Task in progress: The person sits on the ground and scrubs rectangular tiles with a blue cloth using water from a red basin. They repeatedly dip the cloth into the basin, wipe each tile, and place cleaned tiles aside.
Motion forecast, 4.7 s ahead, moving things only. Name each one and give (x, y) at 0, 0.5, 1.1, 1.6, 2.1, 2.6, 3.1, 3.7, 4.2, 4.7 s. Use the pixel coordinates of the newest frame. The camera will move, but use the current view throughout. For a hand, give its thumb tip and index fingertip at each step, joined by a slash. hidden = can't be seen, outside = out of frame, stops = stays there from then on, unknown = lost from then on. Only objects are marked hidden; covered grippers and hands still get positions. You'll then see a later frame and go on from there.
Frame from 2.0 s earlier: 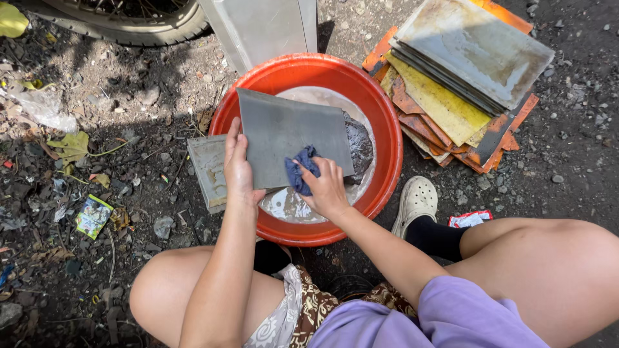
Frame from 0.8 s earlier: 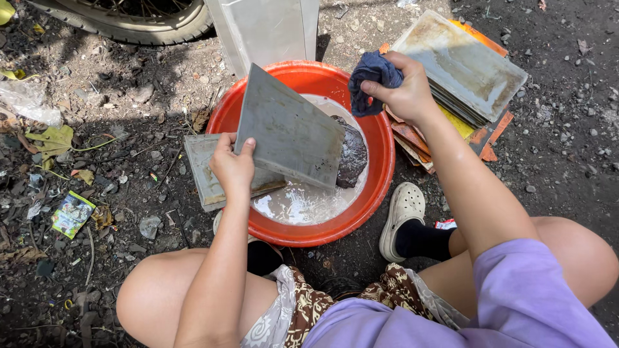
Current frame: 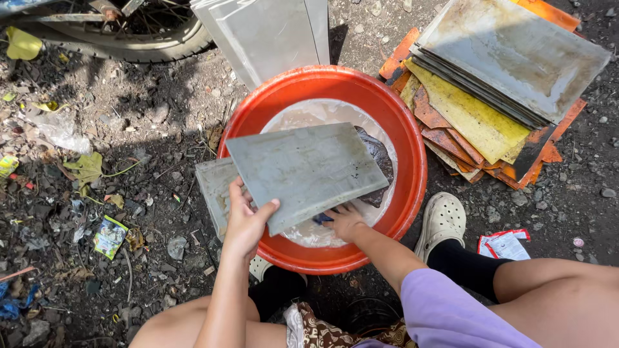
gray rectangular tile: (305, 174) (300, 173) (310, 173) (310, 167) (296, 174) (272, 184) (291, 191) (285, 192) (285, 187) (288, 187)
blue cloth: (323, 217) (330, 237) (287, 193) (286, 173) (374, 163) (380, 151) (345, 120) (314, 166) (319, 146) (344, 146)
left hand: (274, 202)/(249, 178) (254, 175)/(241, 166) (264, 170)/(252, 156) (268, 181)/(249, 156) (260, 184)/(240, 163) (240, 185)/(222, 164) (265, 193)/(238, 167) (256, 191)/(226, 166) (254, 188)/(230, 168) (256, 192)/(232, 172)
right hand: (335, 235)/(324, 223) (339, 240)/(344, 238) (287, 196)/(283, 167) (285, 200)/(278, 171) (379, 157)/(380, 138) (388, 134)/(387, 105) (365, 117)/(372, 83) (307, 168)/(312, 143) (313, 155)/(314, 134) (342, 140)/(344, 135)

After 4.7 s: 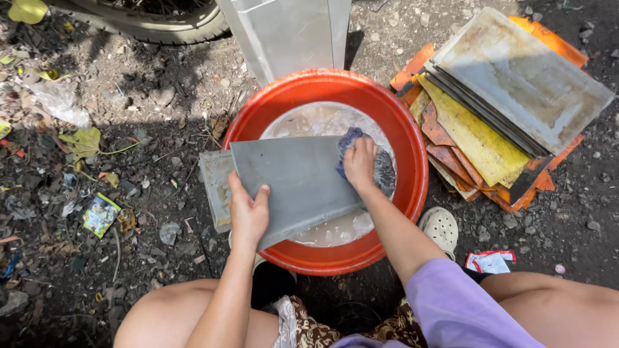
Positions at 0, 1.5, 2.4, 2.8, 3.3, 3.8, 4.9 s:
blue cloth: (349, 150) (329, 168) (321, 134) (267, 158) (289, 165) (349, 184) (352, 189)
left hand: (264, 189)/(241, 168) (262, 186)/(244, 166) (255, 183)/(236, 166) (257, 182)/(240, 165) (255, 186)/(238, 168) (255, 186)/(236, 168) (251, 175)/(242, 162)
right hand: (348, 143)/(350, 139) (323, 186)/(326, 168) (322, 146)/(322, 131) (279, 181)/(276, 163) (291, 190)/(289, 171) (347, 195)/(349, 180) (349, 202)/(347, 184)

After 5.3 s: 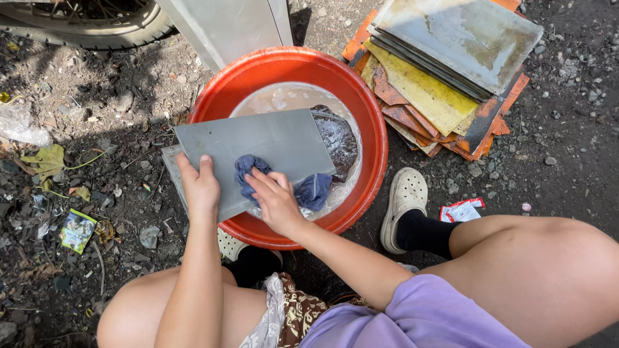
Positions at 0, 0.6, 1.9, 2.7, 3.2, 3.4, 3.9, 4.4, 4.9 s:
gray rectangular tile: (255, 160) (250, 154) (256, 151) (270, 131) (295, 107) (284, 134) (256, 149) (249, 150) (251, 152)
blue cloth: (255, 176) (235, 121) (329, 170) (319, 117) (340, 139) (328, 166) (317, 196) (304, 218) (241, 152)
left hand: (204, 157)/(194, 146) (207, 149)/(194, 137) (222, 152)/(204, 134) (199, 126)/(179, 115) (245, 151)/(238, 148) (223, 152)/(222, 150) (205, 148)/(206, 146) (209, 155)/(197, 140) (229, 164)/(206, 145)
right hand: (260, 198)/(251, 181) (242, 143)/(236, 124) (329, 161)/(329, 153) (308, 89)/(315, 62) (386, 85)/(384, 82) (364, 125)/(358, 129) (321, 208)/(311, 191) (315, 219)/(312, 215) (255, 158)/(248, 128)

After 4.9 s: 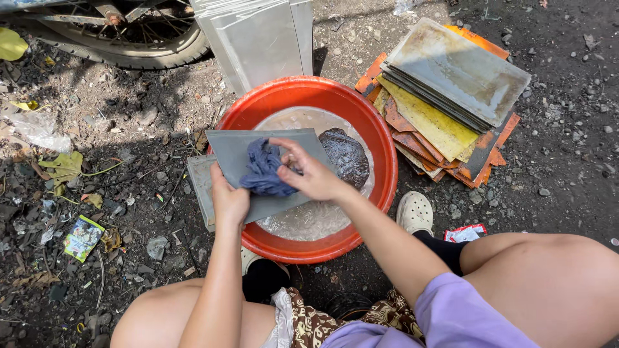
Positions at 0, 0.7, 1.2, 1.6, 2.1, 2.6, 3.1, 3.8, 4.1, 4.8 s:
gray rectangular tile: (271, 170) (267, 168) (260, 175) (267, 163) (265, 165) (266, 165) (256, 168) (269, 168) (271, 166) (261, 177)
blue cloth: (265, 168) (277, 150) (326, 176) (316, 137) (303, 124) (310, 127) (295, 119) (313, 128) (351, 121) (312, 162)
left hand: (250, 180)/(230, 161) (242, 185)/(216, 166) (237, 183)/(214, 165) (245, 174)/(218, 150) (242, 176)/(216, 154) (241, 177)/(215, 157) (237, 178)/(211, 159) (243, 181)/(219, 161) (248, 185)/(227, 161) (229, 178)/(214, 165)
right hand: (278, 174)/(272, 147) (265, 173)/(265, 154) (325, 187)/(326, 177) (314, 144)/(316, 141) (298, 133)/(300, 128) (307, 131)/(308, 129) (293, 138)/(296, 118) (318, 113)/(311, 109) (367, 109)/(356, 104) (307, 174)/(305, 162)

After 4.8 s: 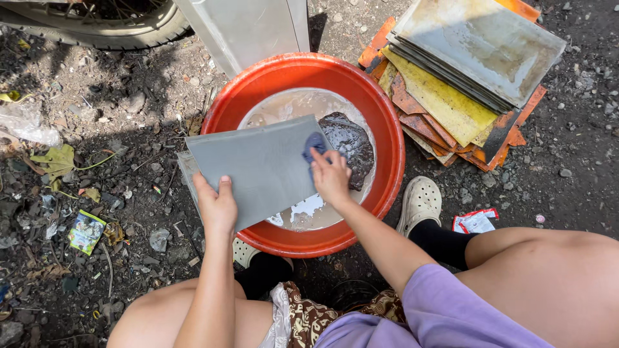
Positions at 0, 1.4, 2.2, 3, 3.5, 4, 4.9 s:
blue cloth: (315, 148) (276, 170) (312, 152) (278, 126) (232, 114) (332, 149) (277, 185)
left hand: (225, 173)/(208, 159) (226, 175)/(206, 166) (229, 174)/(209, 163) (242, 176)/(213, 155) (242, 178)/(212, 158) (235, 182)/(210, 166) (236, 188)/(208, 173)
right hand: (310, 162)/(308, 148) (281, 176)/(278, 168) (315, 143)/(315, 143) (282, 122)/(277, 114) (243, 117)/(237, 107) (332, 164)/(330, 151) (283, 191)/(279, 182)

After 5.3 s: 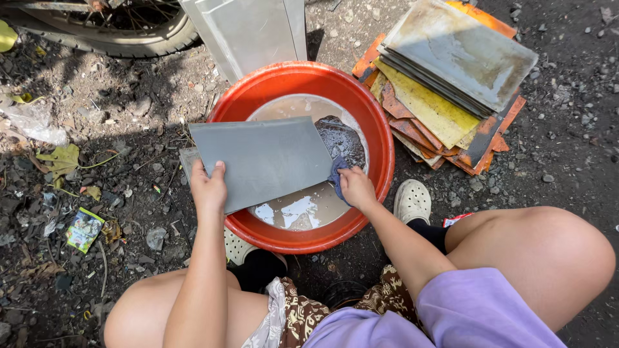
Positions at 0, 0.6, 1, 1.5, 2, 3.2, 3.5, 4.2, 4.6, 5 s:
gray rectangular tile: (262, 161) (319, 124) (290, 142) (258, 158) (271, 152) (274, 166) (264, 162) (267, 161) (259, 170) (270, 172)
blue cloth: (339, 177) (347, 206) (339, 216) (327, 219) hidden (246, 166) (308, 150) (263, 126) (300, 128) (328, 160)
left hand: (222, 164)/(214, 156) (288, 140)/(292, 123) (254, 138)/(251, 130) (213, 167)/(189, 141) (236, 169)/(220, 140) (235, 166)/(228, 159) (238, 169)/(221, 156) (246, 166)/(223, 151) (239, 180)/(213, 163) (236, 169)/(229, 163)
right hand: (343, 177)/(340, 172) (346, 191)/(341, 192) (335, 203)/(334, 202) (320, 206)/(320, 205) (323, 210)/(315, 203) (253, 174)/(244, 156) (308, 145)/(307, 131) (266, 137)/(263, 120) (304, 136)/(299, 119) (324, 164)/(322, 151)

